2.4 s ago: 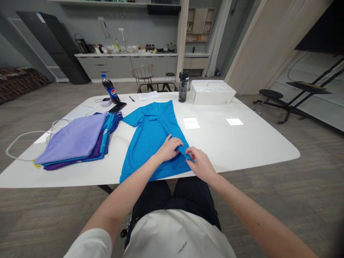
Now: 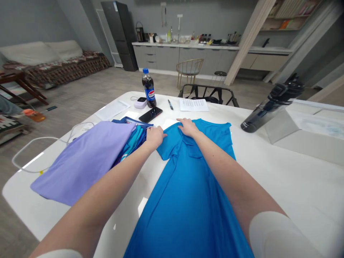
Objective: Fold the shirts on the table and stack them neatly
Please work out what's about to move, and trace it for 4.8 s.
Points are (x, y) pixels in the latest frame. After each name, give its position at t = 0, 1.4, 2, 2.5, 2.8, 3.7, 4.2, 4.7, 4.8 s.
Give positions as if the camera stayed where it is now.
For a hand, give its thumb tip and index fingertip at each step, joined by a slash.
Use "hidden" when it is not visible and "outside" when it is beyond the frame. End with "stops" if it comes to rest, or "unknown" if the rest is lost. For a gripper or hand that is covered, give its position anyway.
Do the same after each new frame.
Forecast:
bright blue T-shirt: (188, 179) (204, 185) (207, 195) (207, 218) (209, 223) outside outside outside outside
left hand: (166, 134)/(159, 131) (200, 127)/(198, 126) (212, 150)/(211, 142) (211, 163)/(208, 150) (199, 185)/(195, 170) outside outside outside outside
right hand: (179, 126)/(177, 120) (231, 143)/(230, 144) (221, 148)/(220, 141) (216, 165)/(216, 154) (218, 165)/(219, 156) (189, 213)/(187, 206) outside outside outside

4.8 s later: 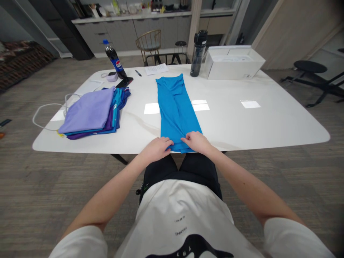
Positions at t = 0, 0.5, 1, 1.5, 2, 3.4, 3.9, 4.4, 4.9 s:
bright blue T-shirt: (177, 112) (177, 113) (176, 112) (177, 112) (176, 96) (174, 93) (174, 94) (173, 89) (173, 88)
left hand: (170, 149)/(173, 147) (163, 152)/(168, 152) (159, 148)/(171, 149) (164, 149)/(169, 150) (163, 99)/(163, 100) (161, 77)/(159, 71) (172, 84)/(171, 82) (174, 93)/(173, 89) (168, 103)/(166, 99)
right hand: (181, 138)/(188, 143) (181, 145)/(183, 145) (189, 148)/(186, 147) (207, 145)/(201, 146) (199, 99)/(198, 101) (182, 75)/(183, 72) (173, 82)/(174, 80) (175, 93)/(175, 89) (183, 101)/(186, 96)

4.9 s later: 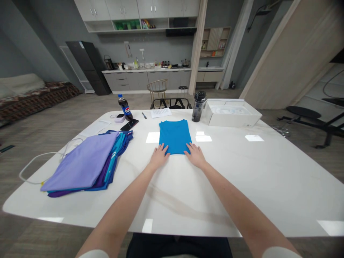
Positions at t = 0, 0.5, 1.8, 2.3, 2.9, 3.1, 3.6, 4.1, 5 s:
bright blue T-shirt: (175, 136) (176, 140) (181, 176) (190, 174) (281, 189) (288, 177) (263, 162) (268, 162) (268, 162)
left hand: (169, 152)/(167, 146) (163, 154)/(164, 153) (167, 150)/(161, 146) (180, 146)/(179, 144) (271, 158)/(266, 155) (262, 146)/(261, 143) (233, 137)/(231, 132) (189, 152)/(192, 150) (92, 147)/(93, 148)
right hand: (185, 150)/(188, 144) (193, 154)/(194, 157) (188, 150)/(193, 151) (209, 154)/(211, 151) (322, 173)/(326, 172) (303, 148)/(305, 147) (265, 139)/(270, 134) (205, 152)/(202, 150) (125, 160)/(125, 162)

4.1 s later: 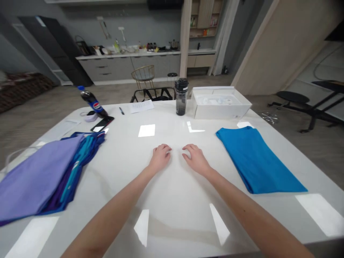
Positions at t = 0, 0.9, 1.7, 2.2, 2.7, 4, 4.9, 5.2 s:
lavender printed T-shirt: (35, 176) outside (102, 211) (141, 188) (162, 162) (121, 188) (140, 175) (140, 176)
left hand: (168, 154)/(172, 151) (40, 159)/(43, 161) (141, 197)/(145, 195) (150, 150)/(145, 142) (174, 134)/(173, 128) (125, 171)/(124, 165) (142, 140)/(142, 135) (151, 145)/(151, 144)
right hand: (185, 154)/(183, 151) (88, 172)/(88, 173) (140, 183)/(140, 174) (158, 190)/(165, 178) (173, 199)/(177, 199) (154, 207)/(162, 212) (162, 146)/(166, 142) (166, 146)/(165, 145)

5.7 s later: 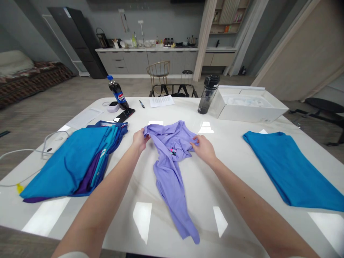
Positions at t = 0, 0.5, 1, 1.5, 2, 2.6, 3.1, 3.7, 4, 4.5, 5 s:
lavender printed T-shirt: (171, 161) (171, 163) (174, 161) (172, 161) (183, 163) (181, 160) (177, 147) (177, 146) (179, 148) (180, 161) (179, 180)
left hand: (144, 127)/(146, 129) (146, 129)/(146, 129) (142, 135)/(142, 131) (158, 143)/(154, 135) (162, 150)/(157, 138) (159, 126)/(160, 126) (165, 113)/(163, 110) (167, 163)/(174, 162) (144, 171)/(154, 162) (140, 209)/(151, 206) outside/(134, 244)
right hand: (192, 141)/(193, 139) (191, 141)/(191, 141) (203, 147)/(202, 145) (198, 138)/(198, 139) (226, 146)/(225, 141) (203, 127)/(203, 128) (189, 115)/(191, 110) (182, 156)/(180, 155) (203, 166)/(198, 159) (210, 197)/(206, 194) (233, 245)/(233, 243)

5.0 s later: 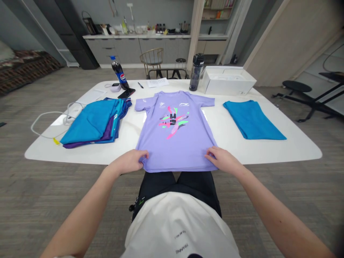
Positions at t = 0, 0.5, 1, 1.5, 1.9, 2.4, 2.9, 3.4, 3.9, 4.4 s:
left hand: (138, 164)/(147, 160) (161, 134)/(159, 126) (160, 108)/(157, 102) (148, 102)/(142, 100) (164, 97)/(162, 94) (166, 94)/(163, 92) (172, 112)/(170, 107) (174, 125)/(173, 118) (176, 146)/(175, 136) (183, 107)/(185, 104)
right hand: (208, 154)/(208, 156) (196, 137)/(196, 130) (193, 112)/(194, 108) (199, 100)/(202, 99) (184, 97)/(187, 95) (182, 94)/(185, 92) (183, 110)/(184, 106) (180, 124)/(180, 118) (190, 146)/(190, 137) (200, 106)/(201, 105)

